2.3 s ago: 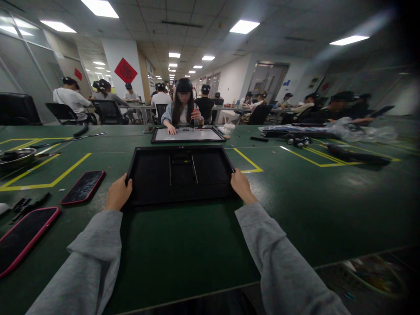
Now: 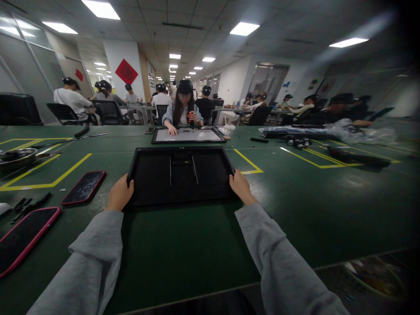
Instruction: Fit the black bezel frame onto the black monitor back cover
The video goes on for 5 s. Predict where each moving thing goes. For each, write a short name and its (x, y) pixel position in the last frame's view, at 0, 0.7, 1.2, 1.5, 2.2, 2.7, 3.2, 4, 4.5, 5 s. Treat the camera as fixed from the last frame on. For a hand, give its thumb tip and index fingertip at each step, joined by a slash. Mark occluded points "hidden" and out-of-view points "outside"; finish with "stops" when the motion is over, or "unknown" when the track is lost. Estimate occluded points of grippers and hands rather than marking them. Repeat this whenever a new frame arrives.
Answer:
black monitor bezel frame: (182, 174) (182, 174) (181, 175) (182, 175) (181, 166) (178, 153) (180, 170) (180, 175) (181, 175) (218, 174)
black monitor back cover: (182, 176) (182, 176) (182, 176) (182, 176) (182, 176) (182, 176) (182, 176) (182, 176) (181, 177) (218, 175)
left hand: (133, 180)/(129, 174) (132, 180)/(129, 174) (132, 180)/(128, 174) (132, 180)/(128, 174) (128, 175)/(124, 167) (119, 171)/(110, 160) (130, 175)/(127, 169) (130, 180)/(127, 179) unknown
right hand: (231, 175)/(234, 174) (232, 175)/(234, 173) (231, 175)/(234, 173) (232, 175)/(234, 173) (238, 171)/(238, 165) (247, 164)/(254, 153) (237, 172)/(237, 168) (233, 174)/(234, 174) (235, 175)/(235, 175) (228, 170)/(227, 164)

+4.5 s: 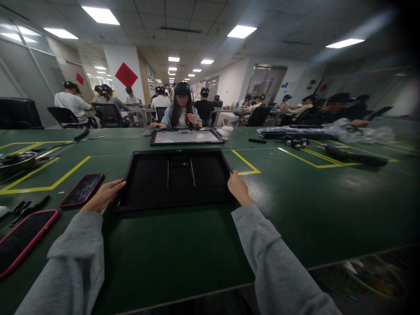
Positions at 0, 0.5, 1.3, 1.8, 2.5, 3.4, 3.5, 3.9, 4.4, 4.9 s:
black monitor bezel frame: (178, 177) (214, 175) (245, 173) (251, 166) (255, 171) (253, 171) (249, 172) (228, 178) (213, 178) (189, 174)
black monitor back cover: (178, 179) (214, 176) (245, 174) (245, 174) (245, 174) (243, 174) (238, 174) (218, 180) (199, 181) (181, 178)
right hand: (232, 175)/(232, 176) (224, 171)/(223, 165) (199, 187)/(202, 175) (206, 177)/(209, 174) (211, 178)/(215, 174) (200, 192)/(193, 176) (194, 196)/(188, 179) (174, 204)/(167, 188) (224, 174)/(219, 167) (242, 176)/(246, 173)

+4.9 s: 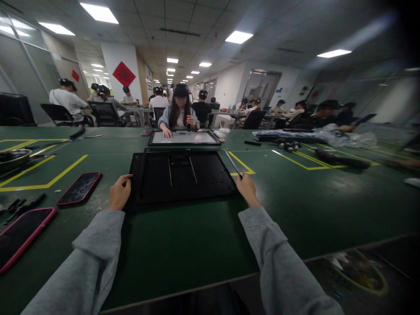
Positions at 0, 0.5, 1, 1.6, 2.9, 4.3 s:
black monitor bezel frame: (188, 174) (186, 172) (182, 172) (181, 170) (181, 164) (179, 171)
left hand: (131, 179)/(132, 176) (136, 181)/(133, 174) (133, 181)/(130, 175) (133, 182)/(130, 175) (129, 178)/(123, 168) (131, 179)/(129, 175)
right hand: (239, 176)/(243, 174) (238, 176)/(238, 170) (234, 177)/(234, 172) (236, 176)/(235, 170) (239, 172)/(240, 163) (231, 177)/(231, 171)

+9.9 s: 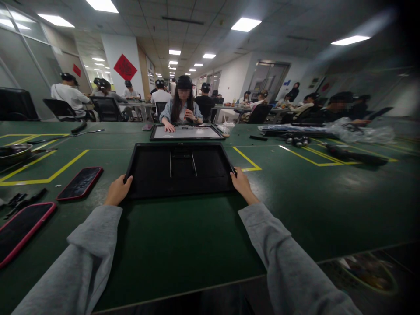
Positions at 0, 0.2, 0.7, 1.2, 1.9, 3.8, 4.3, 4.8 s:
black monitor bezel frame: (180, 168) (180, 167) (180, 153) (179, 167) (179, 148) (179, 169) (185, 169) (242, 170)
black monitor back cover: (180, 170) (180, 169) (180, 154) (180, 169) (179, 169) (179, 170) (185, 171) (242, 170)
left hand: (132, 177)/(129, 177) (131, 176)/(128, 176) (122, 172)/(116, 166) (129, 176)/(125, 174) (118, 171)/(112, 162) (129, 175)/(126, 171) (137, 177)/(137, 171) (189, 178)/(190, 172)
right hand: (232, 173)/(233, 168) (233, 172)/(234, 168) (243, 165)/(246, 157) (234, 171)/(235, 167) (243, 164)/(246, 157) (231, 171)/(232, 166) (239, 170)/(242, 164) (200, 178)/(200, 169)

